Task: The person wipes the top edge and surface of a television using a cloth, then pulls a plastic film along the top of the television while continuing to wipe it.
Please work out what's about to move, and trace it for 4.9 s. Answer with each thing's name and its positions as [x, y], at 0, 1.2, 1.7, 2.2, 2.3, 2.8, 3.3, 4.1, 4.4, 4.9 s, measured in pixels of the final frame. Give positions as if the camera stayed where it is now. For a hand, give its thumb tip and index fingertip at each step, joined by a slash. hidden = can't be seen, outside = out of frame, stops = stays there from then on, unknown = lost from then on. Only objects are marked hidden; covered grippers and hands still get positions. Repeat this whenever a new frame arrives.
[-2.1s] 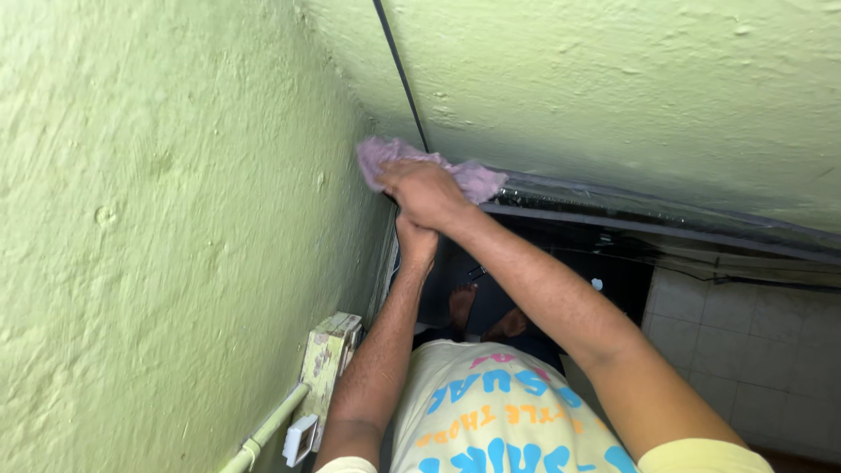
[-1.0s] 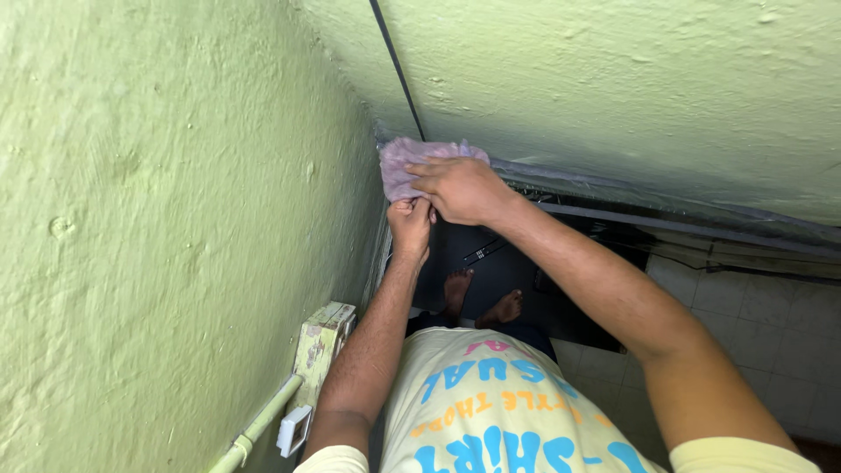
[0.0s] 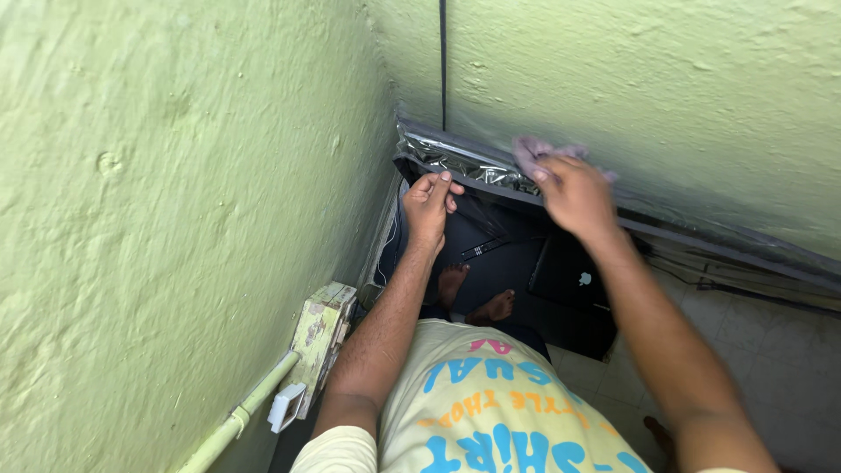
pink cloth: [552, 160] [440, 130] [560, 177] [479, 141] [525, 155] [674, 195] [664, 203] [683, 207] [745, 226] [683, 209]
clear plastic TV cover with grey trim: [624, 218] [638, 215] [656, 216] [666, 211] [672, 213] [705, 215] [687, 225] [690, 224] [689, 219] [678, 224]
left hand: [448, 172]/[453, 181] [448, 179]/[451, 179] [451, 174]/[450, 179] [445, 174]/[445, 178] [448, 172]/[446, 178] [514, 181]/[510, 187] [539, 194]/[535, 207] [539, 192]/[532, 206] [557, 195]/[554, 204] [586, 200]/[584, 214]
right hand: [534, 172]/[535, 162] [429, 175]/[421, 161] [572, 209]/[579, 205] [484, 188]/[468, 166] [537, 205]/[518, 184] [667, 223]/[658, 194] [680, 236]/[664, 208] [690, 229]/[682, 207] [727, 239]/[728, 210] [701, 231]/[694, 206]

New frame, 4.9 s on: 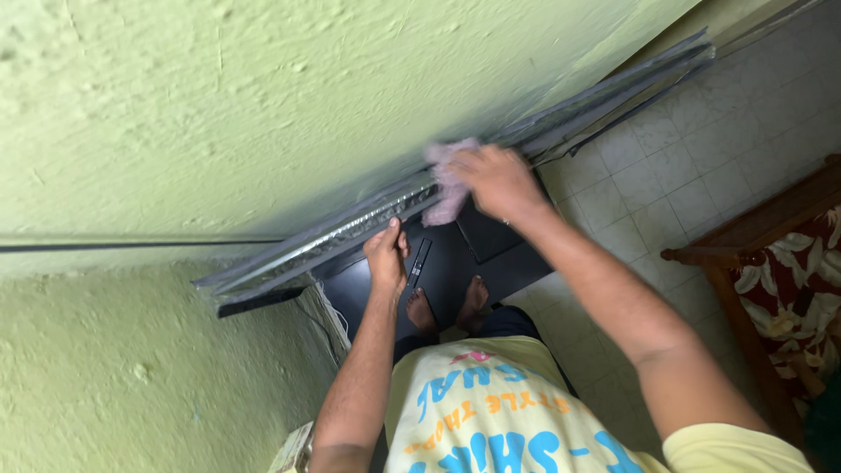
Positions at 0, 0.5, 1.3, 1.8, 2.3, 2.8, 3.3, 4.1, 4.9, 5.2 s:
pink cloth: [449, 176] [485, 163] [561, 125] [664, 79] [582, 130] [728, 108] [710, 83] [694, 148] [626, 176] [634, 176]
clear plastic TV cover with grey trim: [476, 173] [488, 169] [495, 161] [503, 157] [501, 166] [506, 163] [524, 157] [523, 162] [566, 137] [566, 137]
left hand: [395, 219]/[405, 229] [450, 202]/[456, 205] [510, 165]/[513, 175] [513, 163]/[517, 169] [536, 152]/[538, 166] [541, 154]/[544, 164] [564, 144]/[568, 151] [558, 162]/[561, 168] [625, 163]/[617, 160] [650, 166]/[654, 160]
right hand: [478, 180]/[454, 168] [490, 184]/[469, 173] [566, 142]/[550, 130] [684, 87]/[663, 76] [607, 126]/[588, 115] [733, 110]/[734, 101] [684, 103]/[695, 88] [704, 143]/[701, 139] [641, 180]/[636, 174] [638, 186]/[646, 162]

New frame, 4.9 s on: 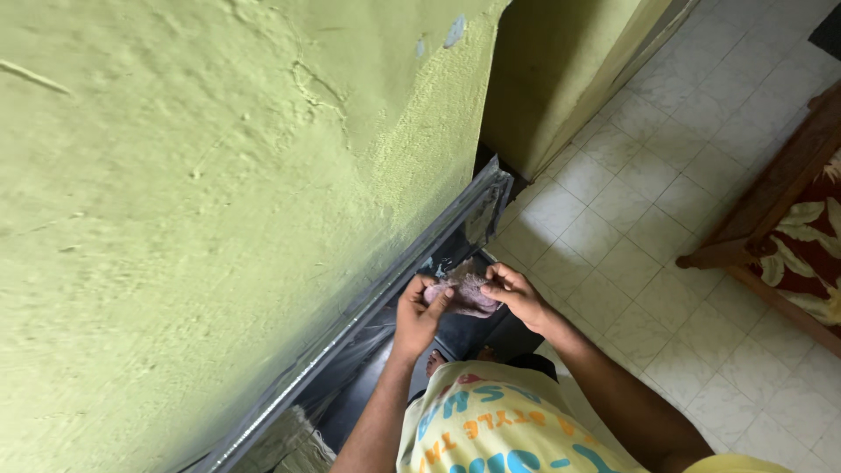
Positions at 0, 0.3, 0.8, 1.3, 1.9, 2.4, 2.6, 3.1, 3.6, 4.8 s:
pink cloth: [464, 294] [456, 306] [490, 251] [542, 241] [574, 226] [548, 151] [497, 158] [550, 161] [554, 185] [564, 169]
clear plastic TV cover with grey trim: [361, 313] [361, 313] [361, 313] [385, 285] [385, 288] [384, 290] [385, 285] [380, 300] [371, 306] [369, 308]
left hand: [450, 291]/[442, 291] [459, 300]/[461, 292] [469, 253]/[460, 244] [488, 195]/[481, 195] [476, 186]/[476, 187] [480, 189]/[480, 187] [482, 191]/[479, 184] [474, 200]/[468, 194] [465, 202]/[463, 202] [460, 210]/[460, 209]
right hand: [484, 288]/[483, 279] [472, 306]/[472, 278] [516, 253]/[519, 245] [569, 222]/[553, 225] [604, 203]/[578, 198] [545, 171]/[534, 175] [494, 205]/[498, 201] [573, 154]/[558, 148] [576, 177]/[562, 174] [575, 166]/[568, 162]

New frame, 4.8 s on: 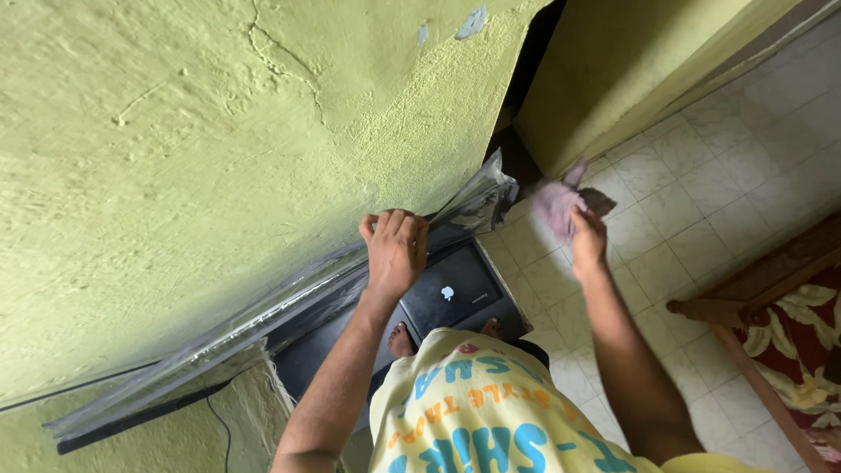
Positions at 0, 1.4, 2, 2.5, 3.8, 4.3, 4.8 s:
pink cloth: [562, 206] [483, 258] [477, 277] [600, 296] [364, 259] [372, 250] [399, 229]
clear plastic TV cover with grey trim: [309, 292] [298, 313] [272, 323] [271, 319] [298, 315] [286, 318] [281, 319]
left hand: [424, 226]/[423, 226] [339, 285]/[336, 282] [323, 329]/[318, 324] [342, 337]/[336, 330] [360, 307]/[365, 309] [355, 309]/[359, 306] [351, 317]/[351, 296]
right hand: [573, 207]/[569, 199] [493, 233]/[489, 240] [494, 244]/[489, 248] [567, 270]/[558, 238] [365, 294]/[342, 281] [377, 280]/[358, 266] [398, 270]/[391, 263]

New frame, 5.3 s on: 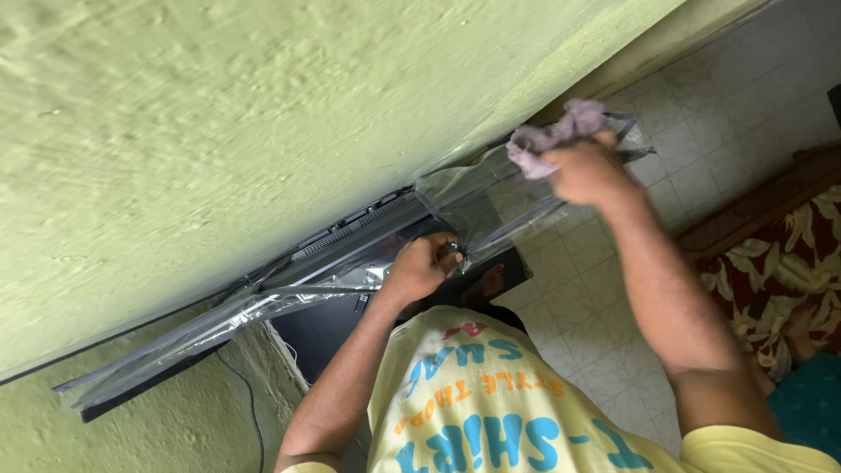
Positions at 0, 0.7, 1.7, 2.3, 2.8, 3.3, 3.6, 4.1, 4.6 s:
pink cloth: [555, 137] [493, 182] [512, 162] [575, 137] [528, 127] [429, 174] [506, 134] [498, 143] [576, 120]
right hand: [561, 183]/[540, 167] [500, 230]/[475, 227] [551, 167]/[535, 163] [529, 184]/[529, 180] [510, 151]/[512, 153] [449, 190]/[450, 187] [490, 152]/[497, 156] [520, 161]/[506, 158] [573, 148]/[572, 142]

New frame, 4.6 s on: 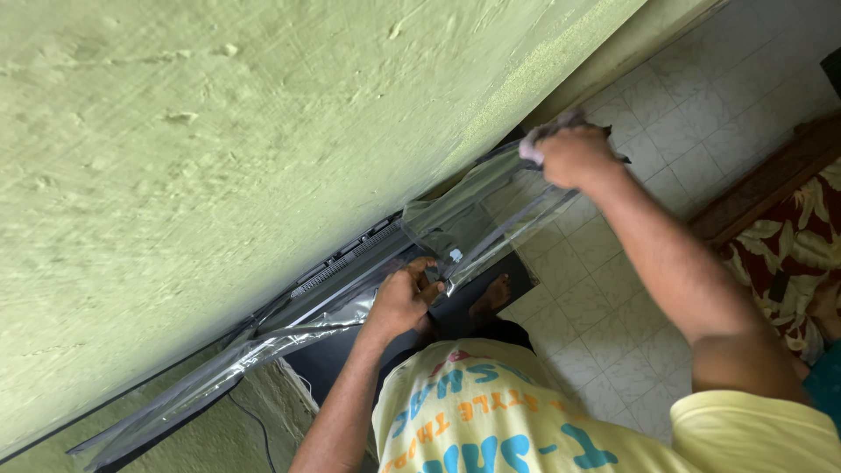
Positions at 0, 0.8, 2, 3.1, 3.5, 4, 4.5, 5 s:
pink cloth: [549, 137] [577, 119] [603, 118] [580, 130] [565, 174] [539, 133] [413, 211] [436, 213]
left hand: [441, 288]/[434, 264] [440, 292]/[434, 271] [442, 293]/[437, 268] [445, 262]/[432, 238] [446, 283]/[443, 253] [462, 304]/[459, 270] [452, 303]/[446, 265] [451, 305]/[441, 265]
right hand: [550, 165]/[549, 158] [589, 167]/[592, 162] [619, 146]/[636, 133] [593, 167]/[591, 149] [600, 205]/[572, 184] [547, 150]/[548, 137] [437, 207]/[438, 194] [461, 235]/[481, 239]

